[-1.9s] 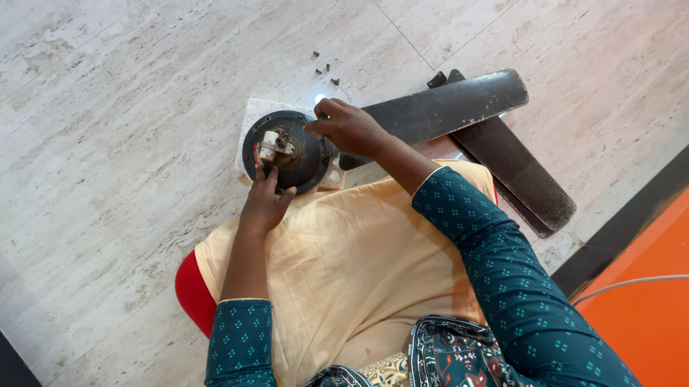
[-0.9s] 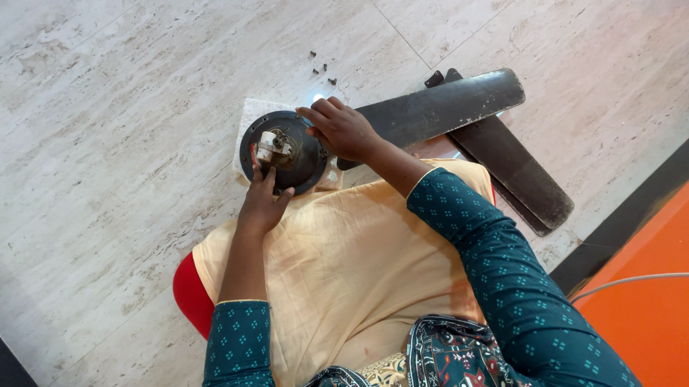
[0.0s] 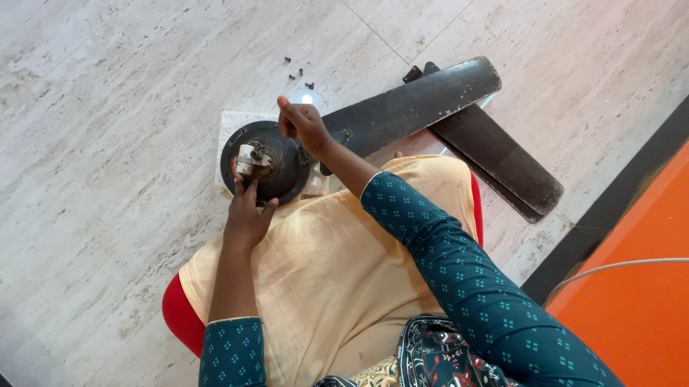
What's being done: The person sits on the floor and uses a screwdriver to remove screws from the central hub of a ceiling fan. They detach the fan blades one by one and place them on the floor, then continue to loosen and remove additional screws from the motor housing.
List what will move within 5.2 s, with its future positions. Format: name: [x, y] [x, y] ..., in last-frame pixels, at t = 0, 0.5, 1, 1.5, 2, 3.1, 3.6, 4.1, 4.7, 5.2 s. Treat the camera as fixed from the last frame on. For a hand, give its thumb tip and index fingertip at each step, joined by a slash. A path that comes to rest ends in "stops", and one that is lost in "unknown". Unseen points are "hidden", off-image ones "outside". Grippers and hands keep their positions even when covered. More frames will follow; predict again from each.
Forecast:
green-handled screwdriver: [298, 138] [309, 116] hidden hidden hidden [295, 147] [290, 151] [289, 154] [289, 156] [292, 148]
left hand: [276, 200]/[254, 180] [273, 179]/[256, 155] [287, 148]/[273, 123] [301, 148]/[279, 116] [310, 162]/[300, 142] [246, 141]/[237, 132] [249, 139]/[243, 132] stops
right hand: [283, 100]/[287, 131] [307, 68]/[305, 109] [253, 116]/[260, 141] [289, 116]/[272, 99] [286, 140]/[309, 144] [295, 150]/[308, 141] [300, 145]/[304, 144] [291, 159]/[295, 156] [297, 150]/[303, 145] [305, 148]/[315, 143]

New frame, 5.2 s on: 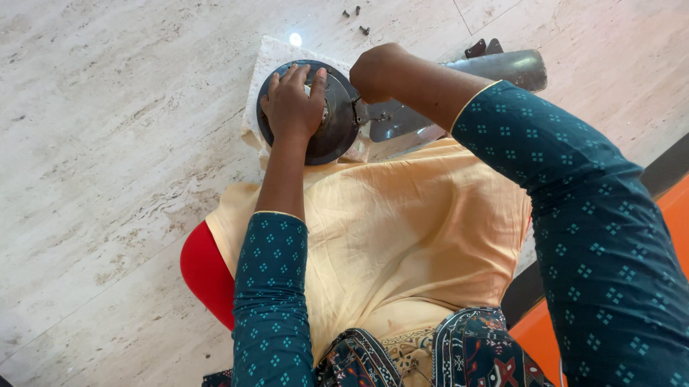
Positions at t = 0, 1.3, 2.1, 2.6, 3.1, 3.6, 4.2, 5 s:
green-handled screwdriver: [356, 100] [360, 98] hidden hidden [354, 95] hidden hidden [361, 83]
left hand: [324, 73]/[308, 69] [326, 72]/[310, 67] [326, 71]/[311, 66] [327, 71]/[311, 66] [325, 71]/[310, 66] [336, 96]/[331, 62] [348, 124]/[350, 84] [353, 112]/[347, 105]
right hand: [372, 102]/[383, 99] [380, 94]/[384, 92] [379, 98]/[382, 96] [373, 99]/[375, 95] [369, 93]/[364, 94] [370, 120]/[355, 104] [360, 115]/[354, 95] [349, 94]/[348, 49]

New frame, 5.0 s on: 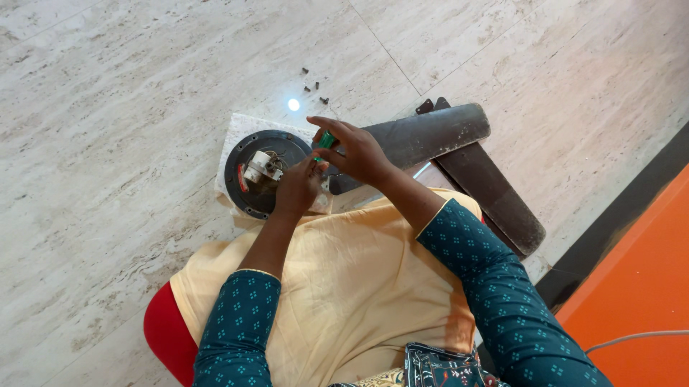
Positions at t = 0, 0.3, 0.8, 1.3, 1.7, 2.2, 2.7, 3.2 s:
green-handled screwdriver: [324, 145] [323, 145] [333, 137] [341, 123] stops
left hand: [326, 164]/[320, 159] [326, 166]/[321, 162] [327, 163]/[326, 163] [310, 149]/[317, 146] [309, 149]/[310, 145] [307, 150]/[309, 145] [309, 153]/[311, 147] [309, 157]/[313, 151]
right hand: [315, 154]/[309, 118] [316, 148]/[308, 119] [327, 131]/[331, 95] [348, 114]/[360, 77] [352, 110]/[359, 80] [352, 113]/[356, 80] [343, 118]/[352, 82] [344, 121]/[353, 87]

